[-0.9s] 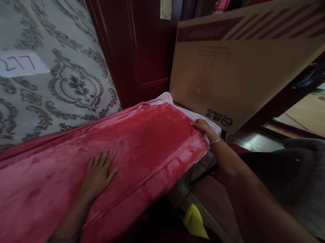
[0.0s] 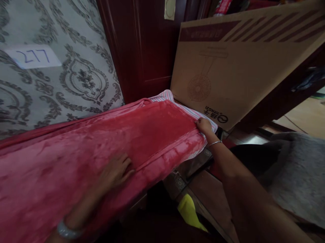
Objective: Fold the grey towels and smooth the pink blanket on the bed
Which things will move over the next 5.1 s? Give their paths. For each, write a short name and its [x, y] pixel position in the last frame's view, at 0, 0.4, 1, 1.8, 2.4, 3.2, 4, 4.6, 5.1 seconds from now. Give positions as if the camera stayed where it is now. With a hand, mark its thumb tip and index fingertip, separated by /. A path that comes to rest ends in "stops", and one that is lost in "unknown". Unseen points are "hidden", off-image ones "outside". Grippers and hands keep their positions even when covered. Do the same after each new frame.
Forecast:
pink plush blanket: [99, 159] [100, 158] [83, 173] [81, 180] [98, 162] [105, 148] [91, 161] [84, 174] [94, 178]
left hand: [133, 168]/[129, 167] [126, 169]/[130, 170] [115, 178]/[115, 163] [129, 176]/[131, 163] [159, 151]/[160, 152] [174, 145]/[178, 140] [127, 152]/[125, 141] [128, 155]/[127, 143] [127, 156]/[120, 146]
right hand: [196, 122]/[196, 122] [201, 122]/[200, 124] [185, 128]/[187, 123] [186, 128]/[187, 123] [187, 125]/[187, 122] [187, 124]/[189, 121] [178, 130]/[185, 124] [151, 139]/[151, 129] [148, 128]/[149, 122]

